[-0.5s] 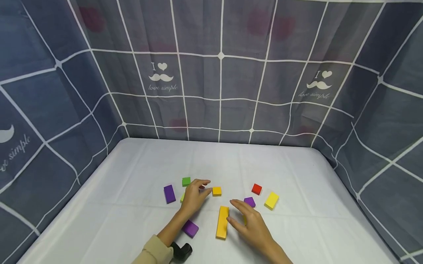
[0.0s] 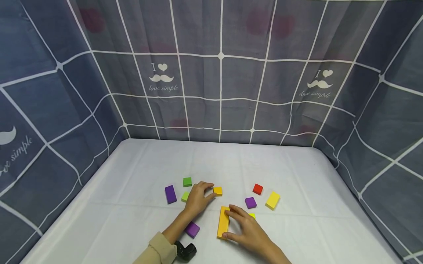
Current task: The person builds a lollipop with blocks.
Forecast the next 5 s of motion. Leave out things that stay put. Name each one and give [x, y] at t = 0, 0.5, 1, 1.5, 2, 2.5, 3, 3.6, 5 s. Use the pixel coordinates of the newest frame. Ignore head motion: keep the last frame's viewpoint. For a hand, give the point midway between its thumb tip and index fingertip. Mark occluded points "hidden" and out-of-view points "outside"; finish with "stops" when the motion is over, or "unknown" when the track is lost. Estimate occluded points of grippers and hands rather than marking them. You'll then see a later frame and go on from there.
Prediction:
right hand: [222, 226] [222, 228] [219, 224] [220, 222] [219, 221] stops

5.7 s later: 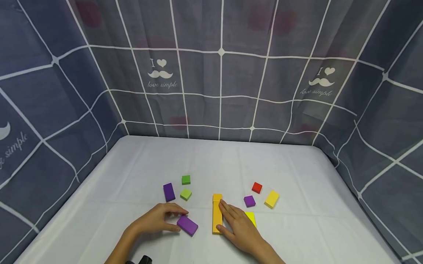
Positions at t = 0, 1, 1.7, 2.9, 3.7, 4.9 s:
purple rectangular block: [187, 225] [199, 195] [215, 185] [217, 190] stops
left hand: [182, 224] [192, 198] [209, 187] [210, 191] [210, 190] [185, 192]

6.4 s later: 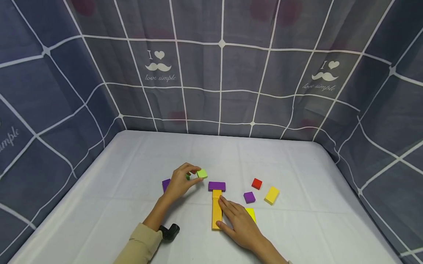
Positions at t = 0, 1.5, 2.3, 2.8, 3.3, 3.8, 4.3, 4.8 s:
lime green square block: [202, 174] [211, 178] [220, 178] stops
green square block: [187, 176] [187, 176] [187, 176] [187, 176] [187, 176] [187, 176] [186, 175] [203, 176]
left hand: [200, 176] [208, 179] [215, 183] [216, 184] [205, 176] [185, 173] [184, 177] [200, 176]

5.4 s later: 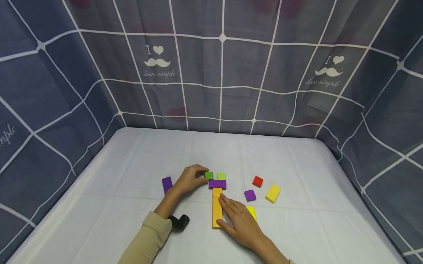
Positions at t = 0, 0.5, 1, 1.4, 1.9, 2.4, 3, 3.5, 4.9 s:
dark violet rectangular block: [167, 185] [167, 185] [167, 185] [167, 185] [167, 185] [167, 185] [167, 185] [166, 186] [203, 173]
left hand: [207, 177] [210, 178] [210, 179] [210, 178] [194, 172] [171, 172] [164, 185] [164, 188] [201, 174]

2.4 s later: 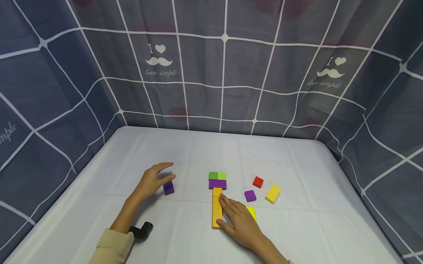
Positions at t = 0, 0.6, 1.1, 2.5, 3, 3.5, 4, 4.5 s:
dark violet rectangular block: [169, 187] [169, 187] [168, 185] [204, 173] stops
left hand: [171, 172] [165, 184] [165, 188] [202, 174] stops

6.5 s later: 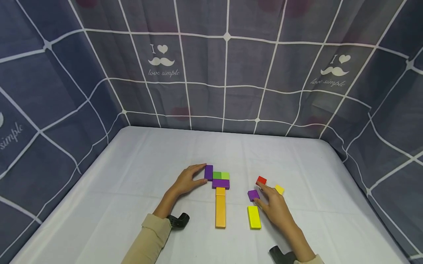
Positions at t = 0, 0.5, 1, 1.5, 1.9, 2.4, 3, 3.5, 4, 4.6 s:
small purple square block: [253, 195] [253, 196] [252, 196] [249, 193] [246, 185] [231, 170] [221, 165] [219, 167] stops
right hand: [256, 194] [254, 197] [254, 198] [250, 196] [246, 188] [232, 172] [221, 165] [219, 168] stops

